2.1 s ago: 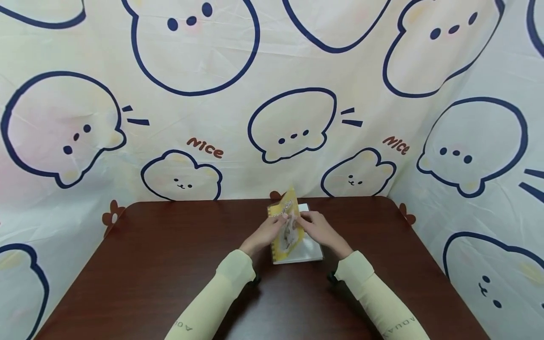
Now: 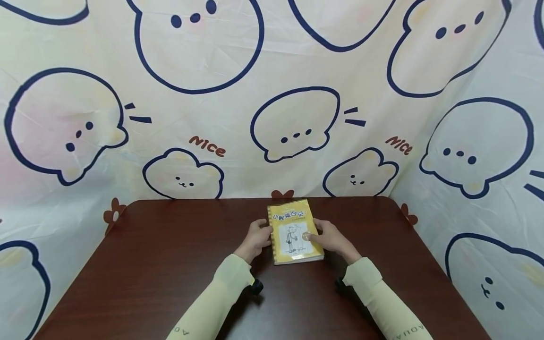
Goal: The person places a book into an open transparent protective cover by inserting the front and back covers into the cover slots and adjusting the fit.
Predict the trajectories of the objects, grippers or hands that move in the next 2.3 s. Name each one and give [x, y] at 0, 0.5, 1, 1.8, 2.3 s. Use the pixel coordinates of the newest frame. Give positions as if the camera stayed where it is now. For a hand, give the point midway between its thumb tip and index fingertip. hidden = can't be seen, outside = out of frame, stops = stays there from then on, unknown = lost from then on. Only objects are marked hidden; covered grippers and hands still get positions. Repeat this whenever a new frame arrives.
yellow book with transparent cover: [295, 231] [291, 233] [282, 235] [280, 234] [281, 230]
left hand: [263, 223] [258, 223] [258, 226] [277, 240] [277, 236]
right hand: [303, 226] [300, 228] [293, 231] [280, 236] [280, 231]

